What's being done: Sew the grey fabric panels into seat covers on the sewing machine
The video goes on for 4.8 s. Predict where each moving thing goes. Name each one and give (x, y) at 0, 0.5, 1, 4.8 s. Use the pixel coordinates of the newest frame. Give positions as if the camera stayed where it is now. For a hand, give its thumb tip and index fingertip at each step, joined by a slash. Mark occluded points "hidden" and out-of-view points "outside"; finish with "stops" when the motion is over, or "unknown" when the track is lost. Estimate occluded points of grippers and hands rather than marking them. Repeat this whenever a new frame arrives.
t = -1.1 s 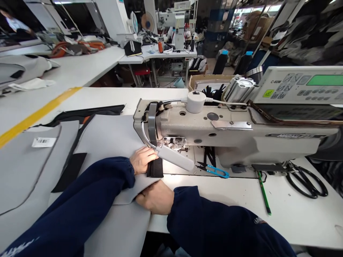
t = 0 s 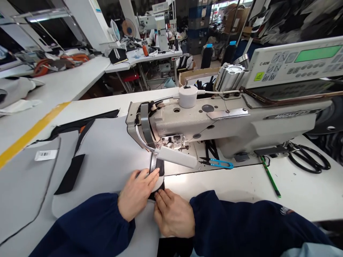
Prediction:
grey fabric panel with black tabs: (107, 166) (108, 161) (108, 153) (95, 174)
grey and black seat cover with label: (80, 221) (86, 219) (99, 212) outside
left hand: (145, 186)/(159, 176) (149, 177)/(160, 167) (151, 165)/(157, 161) outside
right hand: (155, 213)/(154, 205) (159, 197)/(159, 194) (162, 183)/(159, 180) unknown

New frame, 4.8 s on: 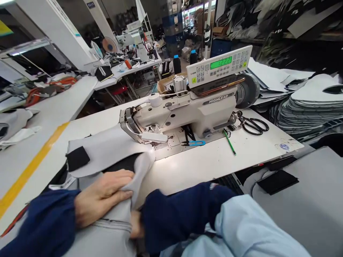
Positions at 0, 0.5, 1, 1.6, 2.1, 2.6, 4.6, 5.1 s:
grey fabric panel with black tabs: (107, 148) (108, 155) (102, 155) (96, 155) (106, 144) (102, 149) (105, 152) (102, 151)
grey and black seat cover with label: (105, 214) (113, 218) (113, 216) (115, 208) (118, 200) (122, 197) (125, 197) (122, 199)
left hand: (131, 192)/(130, 199) (146, 181)/(151, 177) unknown

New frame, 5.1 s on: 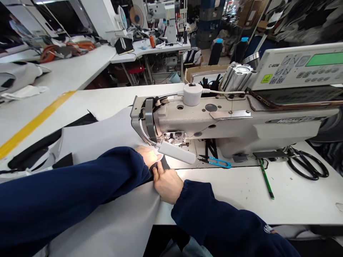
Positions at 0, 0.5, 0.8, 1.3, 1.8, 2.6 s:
grey fabric panel with black tabs: (99, 141) (95, 140) (96, 143) (92, 149) (88, 157) (88, 155)
grey and black seat cover with label: (110, 214) (112, 211) (113, 216) (117, 223) (121, 228) (124, 232)
right hand: (160, 189)/(154, 167) (161, 177)/(155, 161) (162, 197)/(155, 175) (155, 187)/(152, 174) (152, 179)/(151, 169) (148, 183)/(146, 178)

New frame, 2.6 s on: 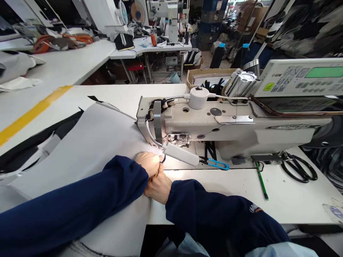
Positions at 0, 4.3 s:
grey fabric panel with black tabs: (88, 153) (70, 135)
left hand: (158, 163)/(159, 163) (132, 178)/(138, 178)
right hand: (148, 183)/(146, 178) outside

